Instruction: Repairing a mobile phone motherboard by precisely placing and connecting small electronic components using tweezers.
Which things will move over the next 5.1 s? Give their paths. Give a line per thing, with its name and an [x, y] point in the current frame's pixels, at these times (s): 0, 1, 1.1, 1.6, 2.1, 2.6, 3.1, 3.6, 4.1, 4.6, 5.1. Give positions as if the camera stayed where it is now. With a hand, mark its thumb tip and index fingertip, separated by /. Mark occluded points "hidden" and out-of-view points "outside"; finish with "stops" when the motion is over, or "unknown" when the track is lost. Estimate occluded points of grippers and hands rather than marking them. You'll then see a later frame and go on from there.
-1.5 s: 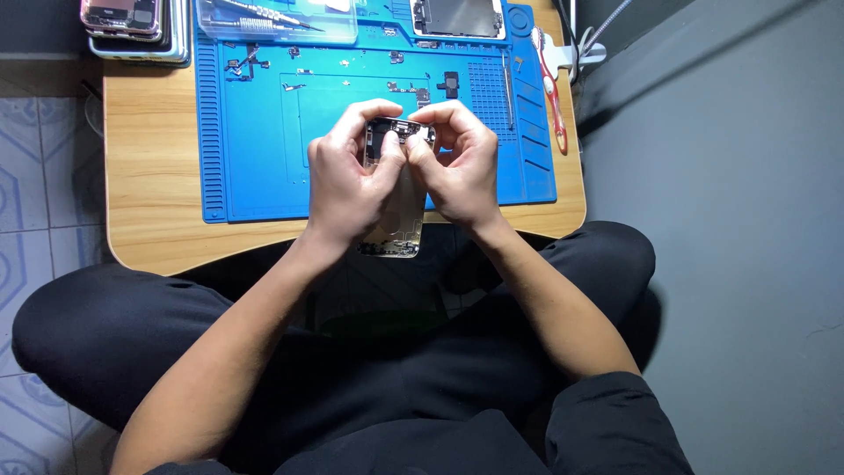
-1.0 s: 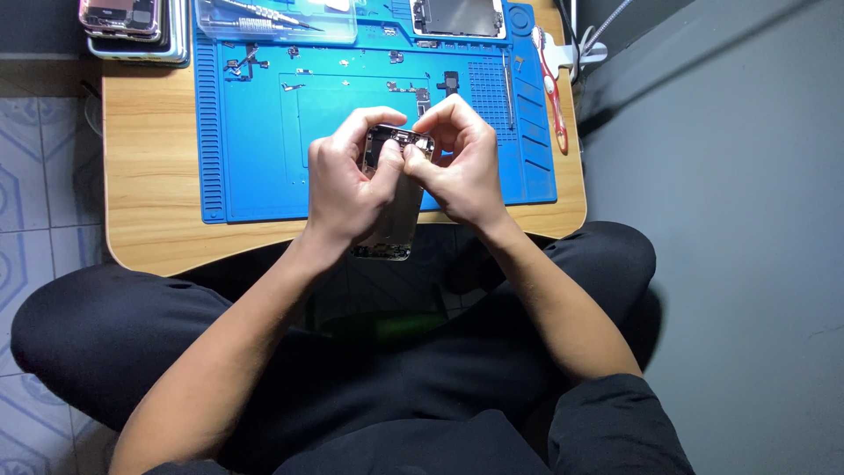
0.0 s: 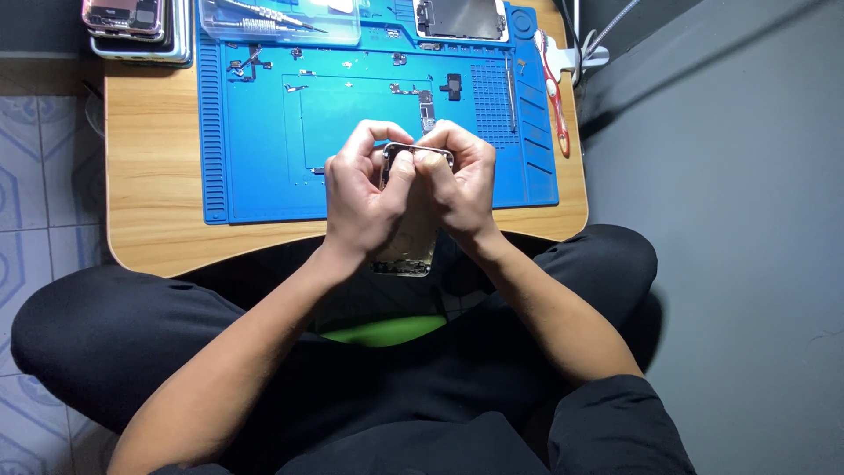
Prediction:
gold phone back housing: [410, 211] [392, 194] [391, 193] [396, 196] [401, 200] [403, 185] [394, 179] [373, 134] [366, 123] [355, 128] [350, 124]
curved metal tweezers: [509, 92] [509, 92] [509, 92] [509, 92] [509, 92] [509, 92] [509, 92] [509, 92] [509, 92] [509, 92] [498, 67]
left hand: [402, 160]/[408, 146] [384, 140]/[387, 119] [388, 138]/[391, 122] [393, 139]/[399, 125] [407, 149]/[413, 135] [405, 144]/[412, 131] [389, 135]/[409, 125] [414, 150]/[380, 66] [392, 147]/[389, 85] [371, 151]/[380, 111] [376, 146]/[378, 144]
right hand: [418, 152]/[409, 159] [406, 139]/[399, 119] [407, 139]/[401, 116] [413, 137]/[408, 123] [419, 142]/[414, 140] [430, 130]/[424, 126] [423, 130]/[415, 113] [425, 120]/[420, 123] [447, 93]/[442, 91] [510, 76]/[520, 78] [509, 75]/[512, 89]

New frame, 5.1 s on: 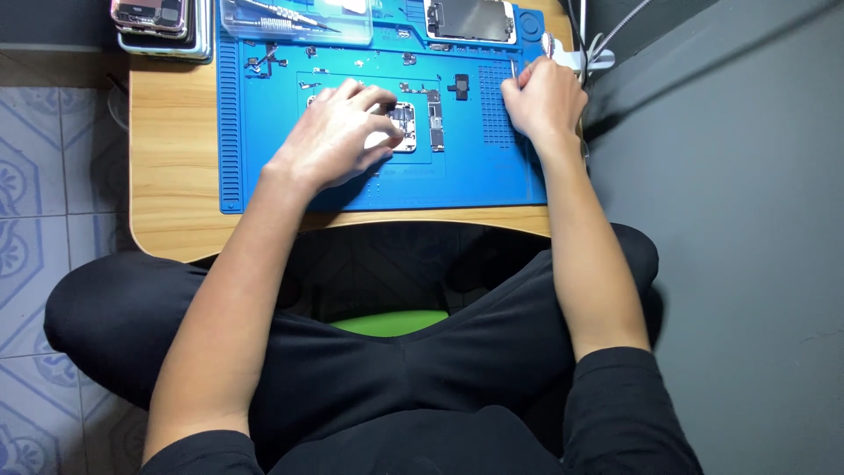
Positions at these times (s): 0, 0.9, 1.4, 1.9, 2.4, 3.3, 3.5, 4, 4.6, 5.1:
curved metal tweezers: [514, 79] hidden [567, 184] [326, 148] [219, 137] [161, 107] hidden [455, 40] [522, 46] [558, 71]
left hand: [388, 148]/[390, 146] [390, 151]/[391, 140] [407, 131]/[413, 110] [291, 60]/[289, 58] [279, 55]/[272, 41] [291, 78]/[302, 60] [341, 104]/[357, 85] [412, 132]/[417, 123] [420, 140]/[428, 140] [420, 139]/[424, 136]
right hand: [517, 81]/[520, 95] [541, 73]/[534, 43] [472, 101]/[469, 88] [372, 150]/[368, 138] [315, 168]/[314, 158] [363, 133]/[363, 123] [426, 120]/[426, 113] [452, 108]/[440, 116] [471, 114]/[454, 121] [480, 122]/[475, 114]

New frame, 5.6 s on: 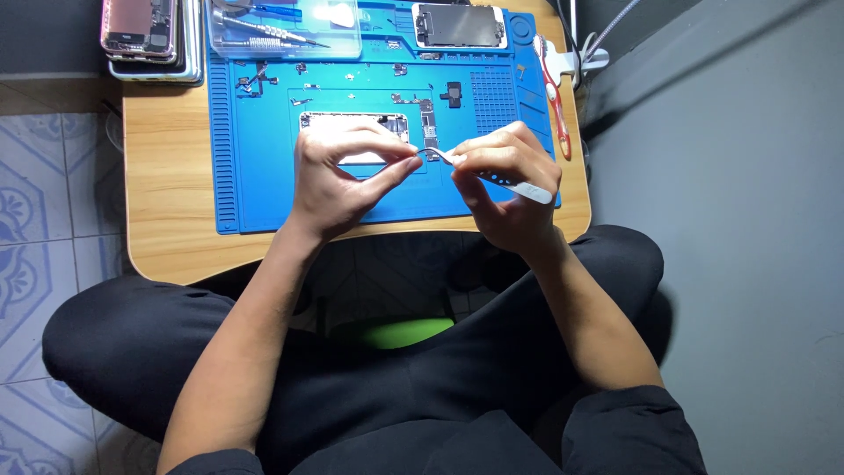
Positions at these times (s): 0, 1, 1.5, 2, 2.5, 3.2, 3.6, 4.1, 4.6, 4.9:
curved metal tweezers: [488, 175] [490, 157] [451, 144] [440, 149] [439, 149] [438, 149] [436, 150] [506, 94] [520, 76] [518, 82]
left hand: [414, 159]/[419, 151] [419, 169]/[424, 151] [390, 152]/[389, 155] [386, 147]/[392, 154] [385, 144]/[393, 155] [386, 144]/[394, 154] [386, 143]/[395, 153] [389, 157]/[391, 153] stops
right hand: [453, 173]/[450, 167] [457, 153]/[455, 153] [432, 140]/[428, 146] [425, 145]/[421, 149] [423, 147]/[419, 149] [422, 148]/[418, 150] [422, 147]/[419, 150] [500, 106]/[496, 72] [526, 84]/[521, 67] [521, 88]/[519, 73]

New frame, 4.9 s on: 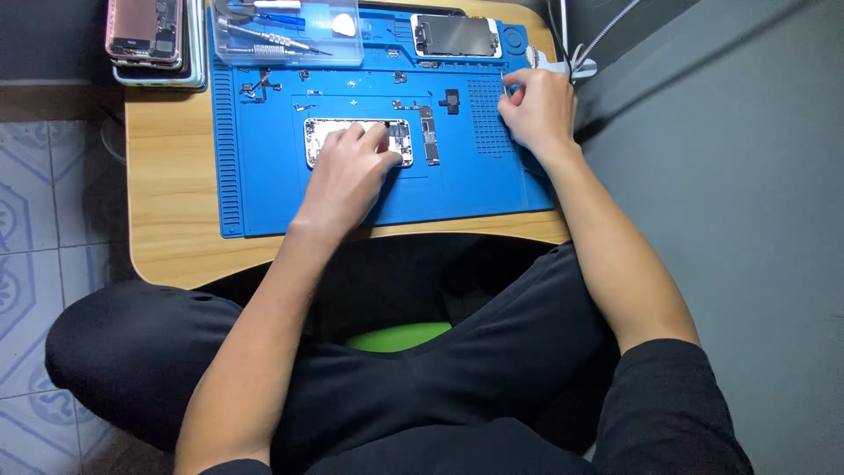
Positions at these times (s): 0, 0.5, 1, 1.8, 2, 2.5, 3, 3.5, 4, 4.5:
small blue screwdriver: [276, 20] [276, 20] [272, 19] [437, 148] [438, 150] [422, 132] stops
left hand: [384, 162]/[392, 159] [386, 160]/[389, 158] [379, 161]/[379, 155] [387, 151]/[399, 156] [387, 151]/[399, 156] [387, 145]/[397, 156] stops
right hand: [510, 95]/[507, 81] [360, 27]/[355, 22] [297, 20]/[298, 10] [433, 154]/[443, 133] [431, 162]/[440, 137] [418, 141]/[436, 116] [419, 139]/[437, 114] [417, 141]/[434, 114] [417, 142]/[431, 114] [411, 141]/[424, 119]

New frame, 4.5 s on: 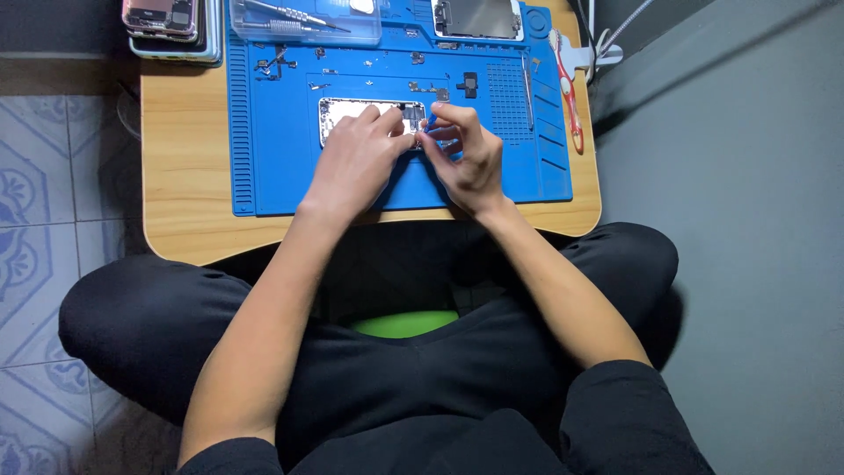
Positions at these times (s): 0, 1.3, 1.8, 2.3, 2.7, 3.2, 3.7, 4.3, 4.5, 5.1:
right hand: [422, 130]/[435, 108] [423, 120]/[425, 112] [418, 119]/[428, 122] [423, 120]/[419, 104] [417, 123]/[419, 111] [415, 121]/[422, 119] [413, 123]/[423, 125] [416, 121]/[429, 121] [421, 121]/[427, 115] [415, 119]/[429, 124]

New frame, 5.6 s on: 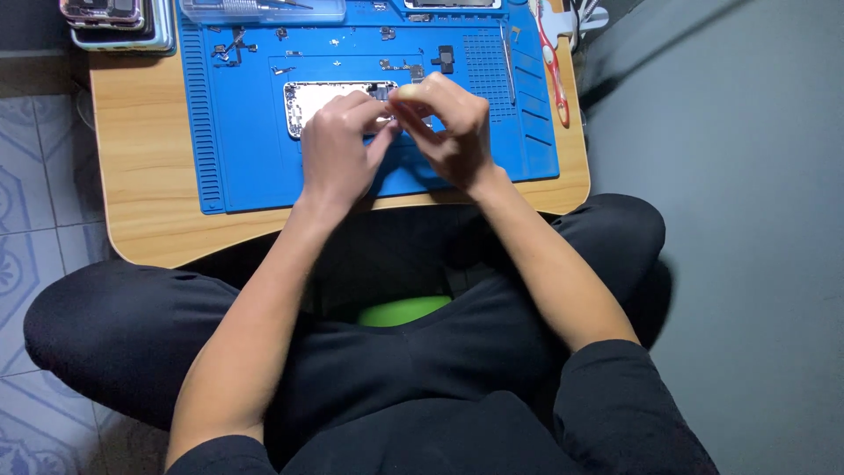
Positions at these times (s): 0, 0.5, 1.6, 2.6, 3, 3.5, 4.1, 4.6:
small blue screwdriver: [394, 102] [398, 102] [396, 98] [394, 101] [416, 75] outside outside outside
left hand: [390, 124]/[389, 117] [395, 120]/[399, 111] [392, 125]/[397, 106] [388, 124]/[392, 107] [393, 132]/[384, 125] [402, 141]/[386, 130] stops
right hand: [388, 109]/[388, 98] [389, 107]/[398, 113] [390, 106]/[394, 98] [386, 104]/[395, 104] [408, 71]/[420, 35] outside outside [481, 7]/[484, 10]

